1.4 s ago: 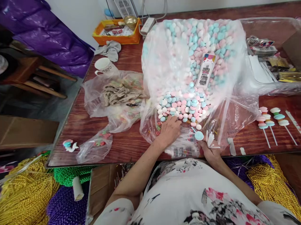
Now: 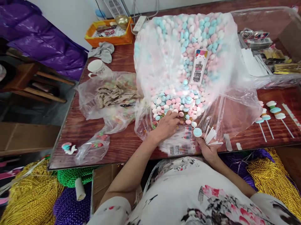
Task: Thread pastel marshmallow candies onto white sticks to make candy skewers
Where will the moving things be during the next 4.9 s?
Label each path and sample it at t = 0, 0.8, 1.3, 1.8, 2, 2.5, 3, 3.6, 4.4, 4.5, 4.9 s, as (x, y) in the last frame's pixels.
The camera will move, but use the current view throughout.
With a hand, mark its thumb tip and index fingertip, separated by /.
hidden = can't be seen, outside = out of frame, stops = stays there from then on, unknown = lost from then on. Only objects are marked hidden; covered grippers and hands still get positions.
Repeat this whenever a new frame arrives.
white stick with blue marshmallow: (198, 132) (196, 133) (195, 133) (195, 133) (196, 133) (192, 134) (180, 140) (179, 139) (182, 145) (184, 144) (204, 130)
bunch of white sticks: (210, 136) (208, 136) (206, 137) (208, 136) (208, 136) (204, 138) (187, 146) (188, 144) (193, 153) (199, 155) (212, 132)
orange ring candy: hidden hidden hidden hidden hidden hidden (160, 135) (165, 138) (181, 143) (183, 144) (202, 129)
left hand: (175, 123)/(179, 124) (170, 131)/(174, 130) (174, 129)/(178, 127) (176, 132)/(182, 131) (177, 132)/(183, 129) (177, 135)/(182, 133) (161, 139)/(159, 136) (164, 142)/(163, 136) (179, 150)/(180, 148) (180, 148)/(182, 146) (162, 121)/(164, 122)
right hand: (197, 137)/(197, 146) (196, 138)/(195, 145) (194, 139)/(194, 144) (195, 138)/(196, 145) (195, 138)/(195, 145) (193, 139)/(193, 145) (189, 148)/(184, 152) (191, 148)/(182, 147) (185, 151)/(182, 151) (187, 151)/(185, 150) (204, 135)/(205, 142)

